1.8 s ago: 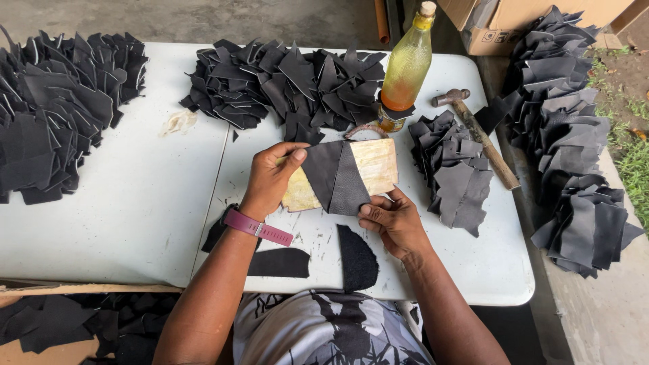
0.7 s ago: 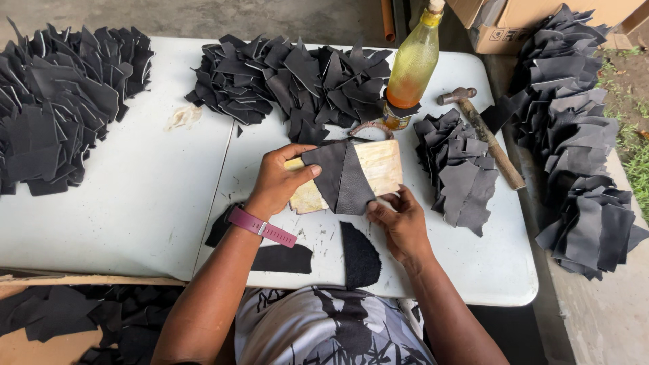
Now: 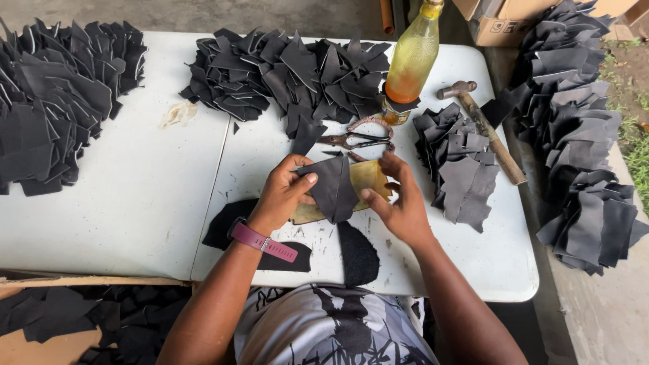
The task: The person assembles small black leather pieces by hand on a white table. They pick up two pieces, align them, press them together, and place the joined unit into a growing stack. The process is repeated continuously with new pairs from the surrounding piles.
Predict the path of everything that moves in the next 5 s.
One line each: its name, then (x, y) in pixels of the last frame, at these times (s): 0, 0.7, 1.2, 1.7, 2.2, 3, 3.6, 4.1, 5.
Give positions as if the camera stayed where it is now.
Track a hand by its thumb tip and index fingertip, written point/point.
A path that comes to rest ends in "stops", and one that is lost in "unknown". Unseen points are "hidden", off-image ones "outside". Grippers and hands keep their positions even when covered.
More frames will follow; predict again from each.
seamed black leather panel: (332, 187) (345, 190) (348, 192) (349, 206) (356, 214) (352, 209) (352, 217) stops
left hand: (315, 175)/(315, 168) (339, 197)/(340, 179) (347, 201)/(342, 180) (344, 207)/(342, 185) (351, 200)/(349, 186) (350, 195)/(343, 180) (351, 195)/(355, 184) (355, 189)/(357, 179) (353, 192)/(354, 187)
right hand: (365, 192)/(385, 153) (359, 206)/(357, 187) (361, 209)/(365, 193) (355, 220)/(362, 206) (371, 206)/(373, 199) (366, 202)/(370, 197) (365, 204)/(368, 198) (370, 195)/(371, 189) (359, 200)/(364, 202)

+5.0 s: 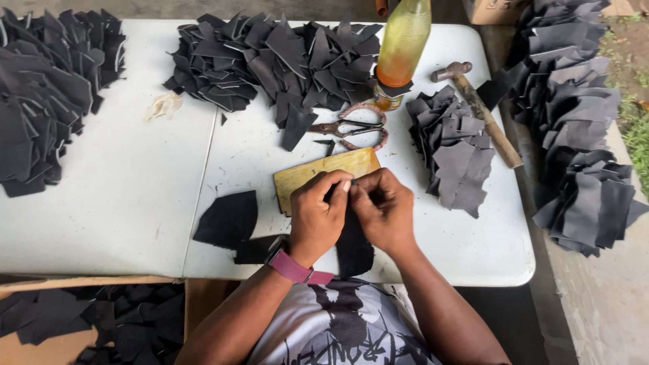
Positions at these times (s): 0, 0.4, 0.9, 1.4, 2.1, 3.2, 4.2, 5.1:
seamed black leather panel: (349, 204) (351, 209) (354, 209) (349, 176) (347, 170) (351, 178) (349, 162) (349, 167)
left hand: (346, 181)/(348, 176) (347, 191)/(352, 183) (350, 197)/(342, 174) (334, 167)/(327, 143) (343, 189)/(350, 182) (345, 198)/(335, 205) (346, 197)/(345, 182) (342, 212)/(344, 191)
right hand: (353, 189)/(359, 190) (354, 193)/(361, 196) (365, 195)/(363, 190) (362, 203)/(359, 187) (362, 199)/(357, 189) (360, 201)/(359, 194) (365, 202)/(363, 196) (360, 205)/(357, 196)

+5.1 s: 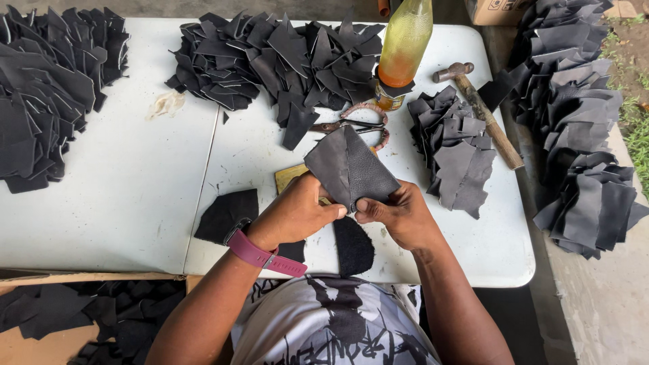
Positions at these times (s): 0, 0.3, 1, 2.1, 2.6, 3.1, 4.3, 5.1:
seamed black leather panel: (350, 167) (349, 166) (343, 186) (347, 180) (336, 180) (335, 176) (344, 179) (341, 178)
left hand: (342, 212)/(344, 190) (342, 208)/(339, 182) (334, 199)/(331, 189) (337, 177)/(326, 151) (332, 193)/(322, 165) (331, 194)/(326, 175) stops
right hand: (360, 205)/(357, 196) (356, 209)/(356, 203) (356, 219)/(356, 206) (361, 196)/(367, 167) (345, 208)/(340, 160) (340, 198)/(335, 163) (355, 223)/(353, 179) (346, 207)/(348, 162)

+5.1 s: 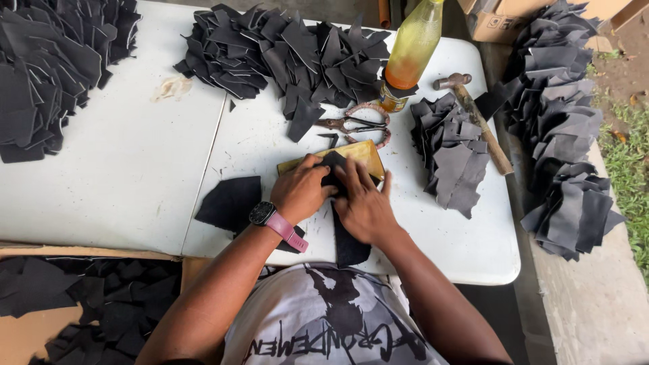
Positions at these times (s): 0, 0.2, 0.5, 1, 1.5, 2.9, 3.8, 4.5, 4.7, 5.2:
seamed black leather panel: (340, 174) (339, 174) (344, 173) (340, 175) (342, 174) (455, 176) (458, 186) stops
half-round black leather piece: (350, 240) (350, 240) (350, 240) (350, 240) (350, 240) (350, 240) (366, 244) (352, 178) (352, 181) (361, 170)
black leather strip: (286, 240) (286, 240) (286, 240) (286, 240) (286, 240) (286, 240) (275, 237) (318, 123) (322, 91) (315, 153)
left hand: (332, 188)/(327, 172) (331, 190)/(327, 174) (335, 190)/(327, 172) (333, 190)/(327, 171) (333, 189)/(325, 171) (455, 171)/(466, 161) (276, 245)/(272, 226) (319, 120)/(314, 109) (326, 82)/(319, 72) (323, 143)/(323, 137)
right hand: (342, 203)/(347, 160) (340, 196)/(343, 160) (353, 219)/(354, 173) (342, 201)/(342, 160) (350, 220)/(349, 174) (348, 250)/(360, 215) (375, 272)/(369, 258) (359, 180)/(357, 161) (358, 182)/(355, 162) (366, 171)/(362, 153)

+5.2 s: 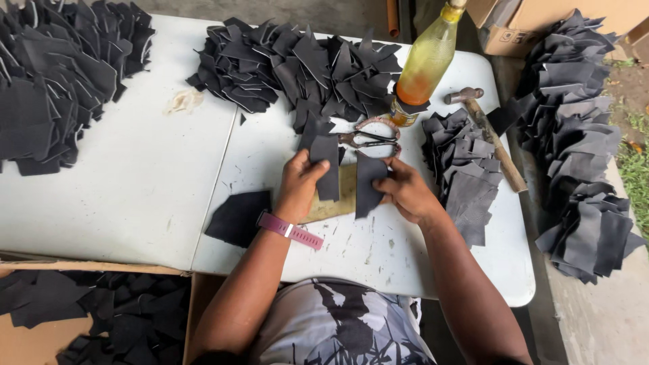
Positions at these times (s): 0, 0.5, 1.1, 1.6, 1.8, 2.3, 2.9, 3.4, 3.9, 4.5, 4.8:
yellowish rectangular board: (337, 192) (337, 192) (337, 192) (337, 192) (337, 192) (337, 192) (337, 206) (334, 201) stops
half-round black leather piece: (370, 182) (360, 186) (384, 197) (393, 191) (393, 189) (385, 184) (370, 198) (367, 186) (363, 189) (370, 177) (369, 179)
black leather strip: (324, 167) (331, 185) (349, 220) (352, 238) (352, 238) (352, 238) (333, 206) stops
wide pentagonal black leather piece: (238, 218) (238, 218) (238, 218) (245, 216) (248, 216) (197, 203) stops
long triangular black leather piece: hidden hidden hidden hidden hidden hidden hidden hidden (299, 79) (353, 162) (350, 167)
left hand: (333, 156)/(333, 151) (337, 178)/(337, 162) (343, 214)/(341, 198) (274, 185)/(270, 169) (259, 221)/(252, 193) (280, 210)/(262, 184) (332, 187)/(339, 170) (334, 96)/(315, 91) (322, 94)/(319, 94) (341, 183)/(342, 173) (339, 188)/(340, 174)
right hand: (375, 183)/(371, 165) (367, 186)/(364, 164) (389, 193)/(375, 169) (397, 186)/(384, 164) (398, 185)/(385, 161) (390, 182)/(382, 161) (380, 192)/(375, 174) (375, 186)/(372, 170) (372, 189)/(370, 171) (377, 177)/(379, 162) (375, 179)/(376, 164)

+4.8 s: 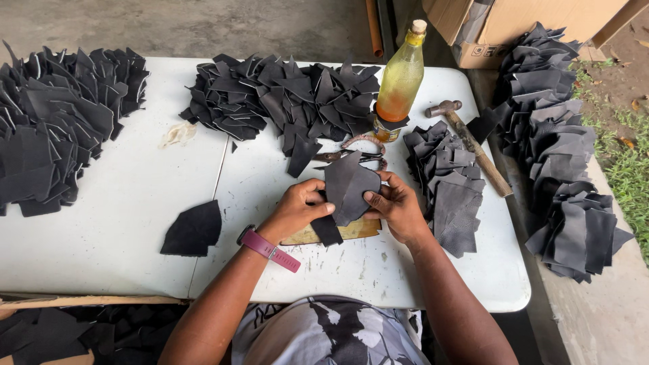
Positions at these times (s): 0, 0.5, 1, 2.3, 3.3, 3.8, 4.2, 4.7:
half-round black leather piece: (362, 194) (361, 203) (359, 202) (362, 203) (341, 222) (338, 223) stops
black leather strip: (324, 224) (324, 224) (324, 224) (311, 217) (257, 188) stops
long triangular black leather piece: (342, 184) (292, 173) (317, 193) (330, 209) (319, 209) (319, 210) stops
left hand: (333, 205)/(333, 192) (287, 194)/(282, 193) (316, 198)/(308, 195) (302, 206)/(293, 189) (315, 200)/(315, 192) stops
right hand: (367, 193)/(367, 179) (368, 201)/(365, 186) (367, 201)/(364, 184) (371, 200)/(369, 186) (351, 217)/(358, 201) (348, 222)/(358, 205) (345, 235)/(358, 207) (347, 248)/(361, 207)

